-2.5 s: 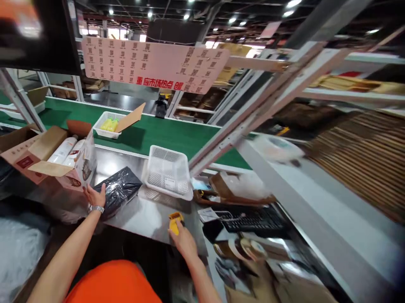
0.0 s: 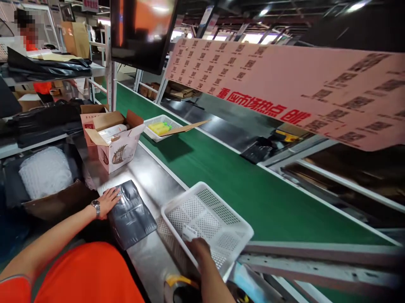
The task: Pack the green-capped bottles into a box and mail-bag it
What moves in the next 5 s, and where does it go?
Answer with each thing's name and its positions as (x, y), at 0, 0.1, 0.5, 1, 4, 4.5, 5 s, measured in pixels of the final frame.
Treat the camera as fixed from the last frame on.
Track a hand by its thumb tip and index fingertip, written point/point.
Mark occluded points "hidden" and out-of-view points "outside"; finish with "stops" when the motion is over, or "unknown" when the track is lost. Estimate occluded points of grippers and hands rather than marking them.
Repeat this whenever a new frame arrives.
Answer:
black plastic mail bag parcel: (130, 214) (128, 204) stops
white shipping label: hidden hidden hidden (142, 202) (131, 187) (130, 190) (134, 191)
left hand: (111, 224)/(123, 199) (109, 234)/(125, 207) (109, 239)/(127, 213) (141, 219)/(140, 220) (131, 194)/(140, 191) (126, 196)/(133, 186) (125, 201)/(132, 192)

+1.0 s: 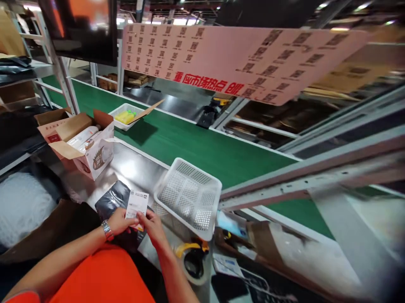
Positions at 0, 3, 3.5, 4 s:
white shipping label: (137, 205) (121, 190) (121, 193) (125, 193)
left hand: (141, 220)/(139, 220) (123, 197)/(130, 190) (119, 201)/(122, 188) (119, 206)/(123, 193)

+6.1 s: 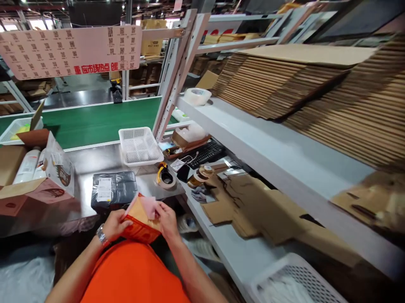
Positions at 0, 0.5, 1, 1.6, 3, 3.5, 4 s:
sheet of red and yellow fragile stickers: (142, 219) (96, 228) (97, 230) (130, 219) hidden hidden hidden
single red and yellow fragile sticker: (149, 206) (120, 187) stops
left hand: (132, 221)/(128, 224) (90, 242)/(90, 245) (92, 240)/(92, 246) (119, 228)/(121, 223) (214, 269)/(206, 262) unknown
right hand: (152, 201)/(151, 207) (123, 193)/(120, 189) (115, 191)/(114, 181) (151, 213)/(145, 203) outside (180, 209)/(174, 204) (113, 191)/(115, 179)

